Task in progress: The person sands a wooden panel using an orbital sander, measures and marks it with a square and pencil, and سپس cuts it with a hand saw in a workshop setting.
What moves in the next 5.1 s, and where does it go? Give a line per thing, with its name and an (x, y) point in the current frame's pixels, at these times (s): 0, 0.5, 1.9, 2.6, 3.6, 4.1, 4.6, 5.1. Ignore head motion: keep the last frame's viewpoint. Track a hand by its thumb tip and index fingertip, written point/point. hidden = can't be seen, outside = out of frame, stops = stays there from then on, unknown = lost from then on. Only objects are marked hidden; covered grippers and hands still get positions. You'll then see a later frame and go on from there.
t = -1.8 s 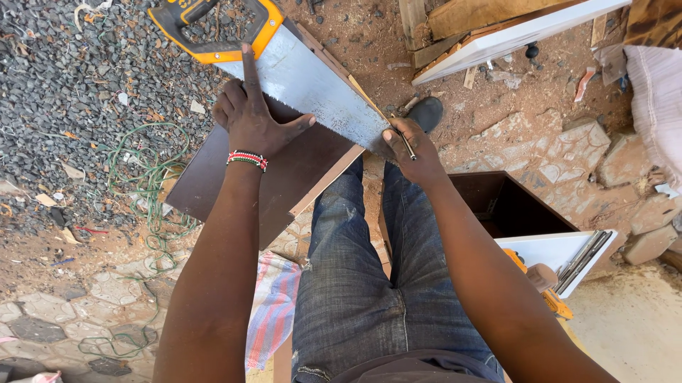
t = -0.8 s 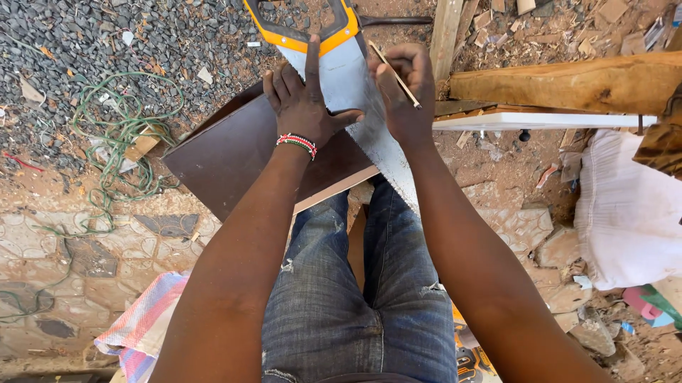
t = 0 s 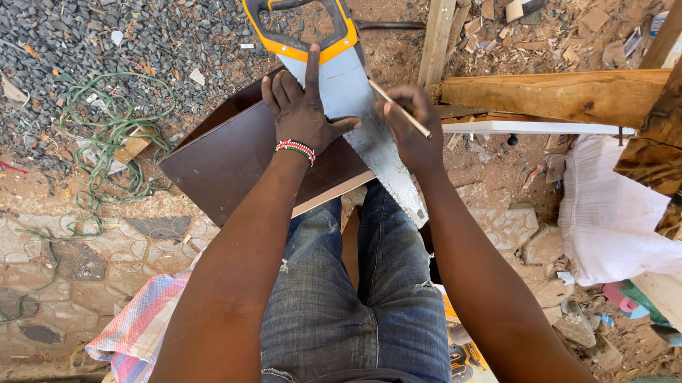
hand saw with orange and black handle: (343, 90) (345, 89) (346, 91) (349, 87) (344, 87) (345, 86) (345, 87) (344, 76)
wooden pencil: (400, 109) (439, 173) (434, 162) (427, 155) hidden (401, 93) (446, 190) (442, 190)
left hand: (364, 125)/(310, 49) (366, 124)/(313, 53) (368, 122)/(313, 50) (368, 123)/(314, 51) (364, 125)/(314, 53) (362, 122)/(314, 50) (362, 122)/(313, 49) (345, 105)/(283, 54)
right hand: (389, 101)/(387, 104) (418, 172)/(413, 172) (420, 152)/(415, 160) (416, 147)/(412, 160) (355, 34)/(350, 14) (391, 86)/(373, 77) (436, 179)/(426, 174) (421, 170)/(421, 182)

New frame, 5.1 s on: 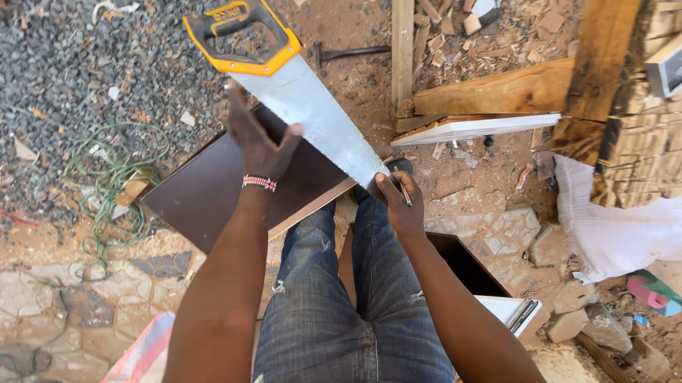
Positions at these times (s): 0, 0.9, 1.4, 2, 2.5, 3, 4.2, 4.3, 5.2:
hand saw with orange and black handle: (295, 98) outside outside hidden hidden hidden hidden hidden hidden
yellow try square with black stock: hidden outside outside (322, 73) (302, 105) (315, 110) stops
wooden pencil: (405, 193) outside outside (591, 212) (429, 204) (361, 172) (365, 167) stops
left hand: (301, 124)/(237, 85) (305, 124)/(272, 93) outside (303, 66)/(291, 29) (272, 81)/(280, 63) (312, 108)/(289, 58) stops
right hand: (382, 176)/(385, 187) outside outside outside (396, 196)/(391, 192) (335, 168)/(352, 158) (343, 166)/(348, 161) stops

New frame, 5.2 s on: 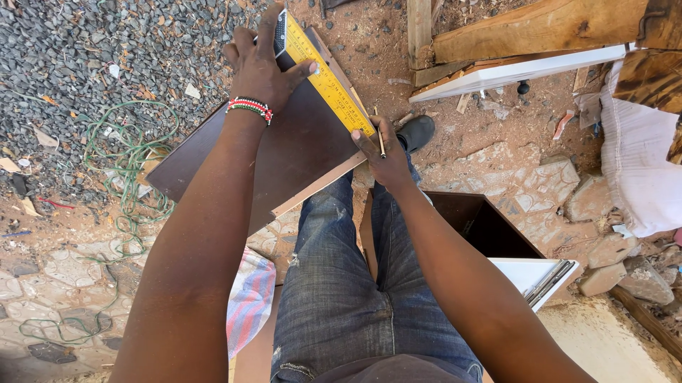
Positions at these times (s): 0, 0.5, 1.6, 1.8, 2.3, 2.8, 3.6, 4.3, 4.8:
wooden pencil: (379, 132) (383, 131) (434, 181) (437, 196) (421, 154) (406, 155) (397, 142) stops
left hand: (316, 64)/(279, 8) (323, 62)/(285, 10) (320, 63)/(274, 23) (322, 62)/(275, 25) (324, 59)/(273, 19) stops
right hand: (357, 134)/(361, 126) (361, 130)/(367, 127) (412, 172)/(418, 160) (421, 184)/(418, 175) (404, 147)/(403, 136) (387, 151)/(386, 139) (376, 135)/(379, 128) stops

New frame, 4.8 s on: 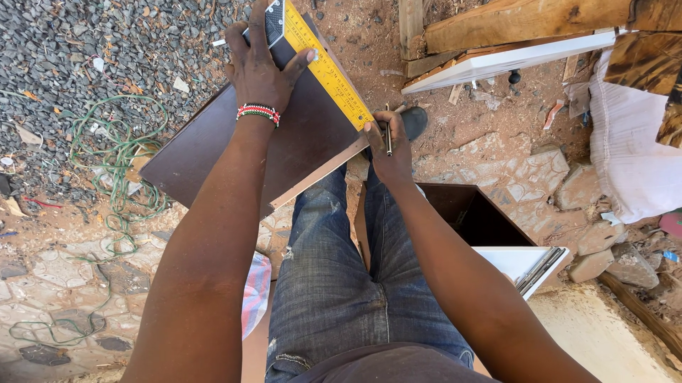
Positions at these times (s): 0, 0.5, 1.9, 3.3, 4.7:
yellow try square with black stock: (314, 55) (314, 56) (315, 56) (316, 54) outside
wooden pencil: (388, 132) (388, 132) (365, 72) (403, 129) hidden
left hand: (313, 50)/(264, 4) (312, 50)/(264, 5) (311, 51)/(265, 11) (314, 52)/(266, 8) outside
right hand: (370, 125)/(373, 118) (369, 126)/(373, 117) (350, 66)/(348, 59) (389, 122)/(381, 119) outside

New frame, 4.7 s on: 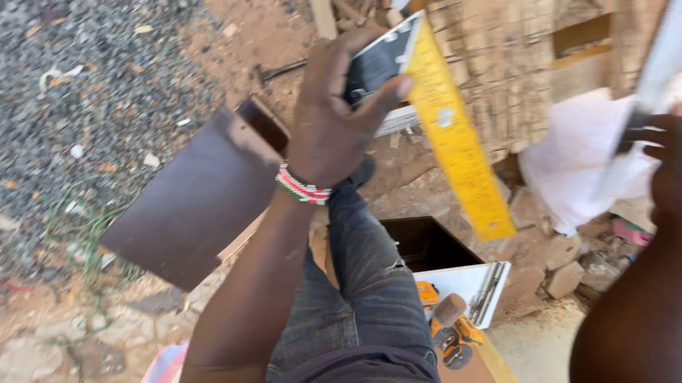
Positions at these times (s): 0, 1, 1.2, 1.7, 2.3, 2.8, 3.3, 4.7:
hand saw with orange and black handle: (663, 53) (341, 60) (219, 120) (228, 123) (239, 136) stops
yellow try square with black stock: (435, 104) (522, 72) (522, 72) hidden hidden hidden hidden hidden
wooden pencil: hidden (489, 271) (352, 229) (326, 200) stops
left hand: (405, 83)/(383, 34) (165, 127)/(176, 124) (100, 156)/(115, 148) (237, 126)/(190, 84) (246, 133)/(202, 91) stops
right hand: (673, 109)/(647, 122) (437, 225)/(445, 225) (321, 210)/(323, 220) (305, 189)/(317, 205) (315, 196)/(317, 203) stops

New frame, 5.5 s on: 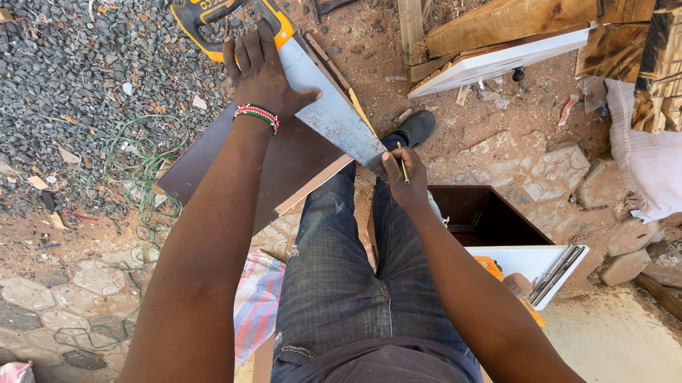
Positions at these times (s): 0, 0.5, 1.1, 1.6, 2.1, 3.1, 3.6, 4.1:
wooden pencil: (403, 164) (407, 138) (361, 70) (336, 46) (356, 86) (397, 117) (354, 59) (337, 35)
left hand: (323, 95)/(261, 21) (324, 95)/(263, 22) (332, 93)/(269, 21) (332, 89)/(270, 23) (333, 92)/(274, 27) (333, 89)/(275, 21) stops
right hand: (387, 157)/(385, 164) (400, 134)/(390, 117) (340, 64)/(338, 59) (317, 45)/(308, 41) (335, 82)/(331, 76) (376, 110)/(377, 120) (328, 53)/(330, 72) (310, 29)/(317, 50)

